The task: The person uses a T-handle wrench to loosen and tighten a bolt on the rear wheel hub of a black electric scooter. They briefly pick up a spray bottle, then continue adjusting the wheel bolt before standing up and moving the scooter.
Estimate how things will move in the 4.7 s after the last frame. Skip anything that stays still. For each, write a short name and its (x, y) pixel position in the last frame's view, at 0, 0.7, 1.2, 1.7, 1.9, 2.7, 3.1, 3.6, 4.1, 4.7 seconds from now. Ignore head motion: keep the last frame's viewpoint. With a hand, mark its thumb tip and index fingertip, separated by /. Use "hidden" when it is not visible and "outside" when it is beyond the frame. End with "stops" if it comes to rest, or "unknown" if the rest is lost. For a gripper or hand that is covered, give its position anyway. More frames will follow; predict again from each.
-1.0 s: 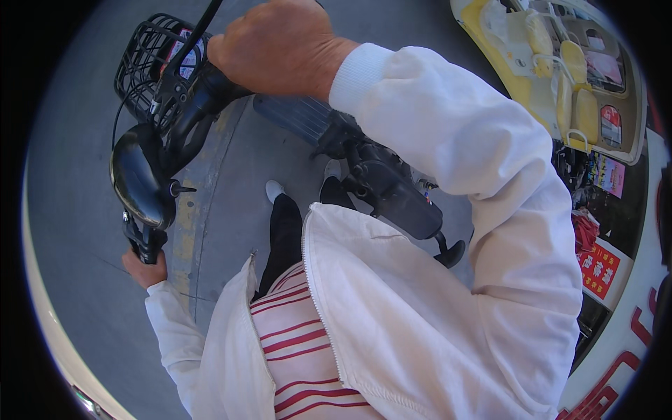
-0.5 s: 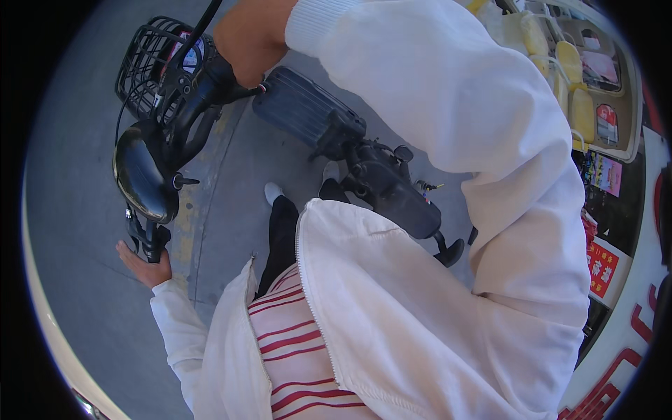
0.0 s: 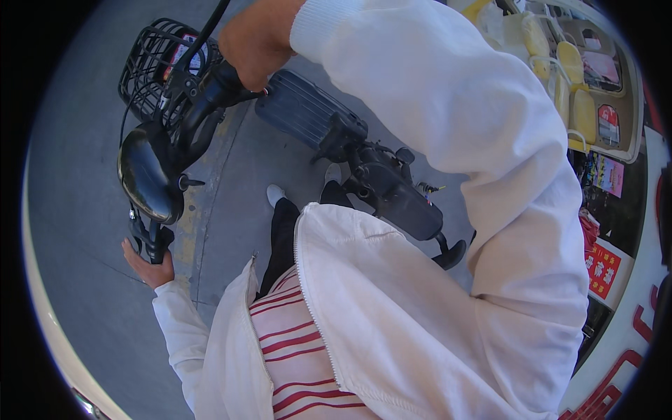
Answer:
black electric scooter: (326, 126) (327, 127) (331, 126) (327, 126) (325, 126) (325, 131) (329, 133) (281, 149) (253, 169) (243, 189)
left hand: (158, 248)/(127, 238) (159, 254)/(143, 251) (161, 251)/(139, 242) (157, 250)/(130, 243) stops
right hand: (277, 84)/(269, 72) (250, 58)/(244, 55) (252, 55)/(249, 52) (248, 57)/(245, 53) (254, 57)/(251, 54) (256, 71)/(260, 67) (254, 68)/(260, 66) (268, 53)/(253, 35) (257, 45)/(239, 29) (262, 56)/(256, 38)

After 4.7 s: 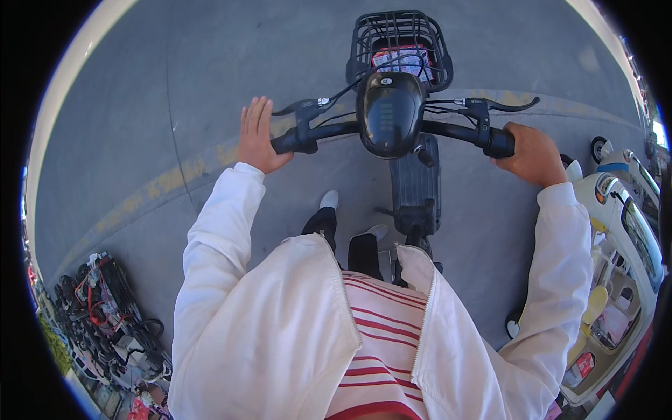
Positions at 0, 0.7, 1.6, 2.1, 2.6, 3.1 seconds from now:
black electric scooter: (416, 197) (458, 207) (463, 207) stops
left hand: (288, 146)/(271, 101) (279, 137)/(270, 99) (274, 137)/(270, 100) (274, 137)/(269, 99) (270, 139)/(265, 119) (275, 140)/(270, 108)

